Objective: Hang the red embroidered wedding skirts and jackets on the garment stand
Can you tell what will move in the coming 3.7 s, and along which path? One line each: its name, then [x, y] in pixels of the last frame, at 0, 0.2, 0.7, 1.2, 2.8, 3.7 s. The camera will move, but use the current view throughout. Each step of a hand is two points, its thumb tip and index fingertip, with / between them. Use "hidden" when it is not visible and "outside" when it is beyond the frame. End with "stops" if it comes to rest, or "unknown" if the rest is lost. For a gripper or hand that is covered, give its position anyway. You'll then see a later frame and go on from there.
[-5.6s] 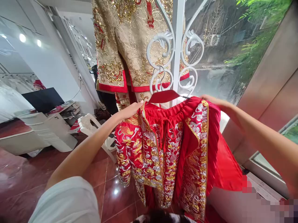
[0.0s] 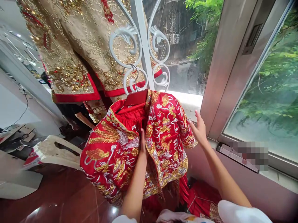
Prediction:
red embroidered wedding jacket: [142, 146] [143, 143] [149, 145] [139, 155] [153, 144] [151, 140]
left hand: [147, 127]/[159, 124] [159, 130]/[160, 132] [142, 132]/[142, 126] [108, 119]/[94, 110] [126, 110]/[124, 102] [146, 126]/[140, 126]
right hand: [187, 123]/[191, 114] [187, 119]/[185, 124] [186, 127]/[187, 131] [182, 134]/[181, 137] [161, 101]/[157, 94] [171, 137]/[171, 127]

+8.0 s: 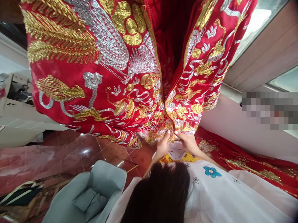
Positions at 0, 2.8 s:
left hand: [169, 130]/[169, 126] [170, 138]/[165, 132]
right hand: [175, 131]/[178, 121] [178, 135]/[177, 136]

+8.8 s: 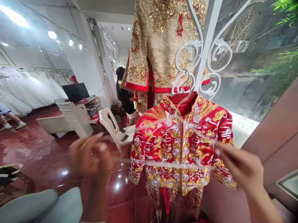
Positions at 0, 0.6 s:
thin pale wire hanger: [170, 142] [183, 122]
right hand: [216, 152]/[210, 146] [221, 121]/[218, 120]

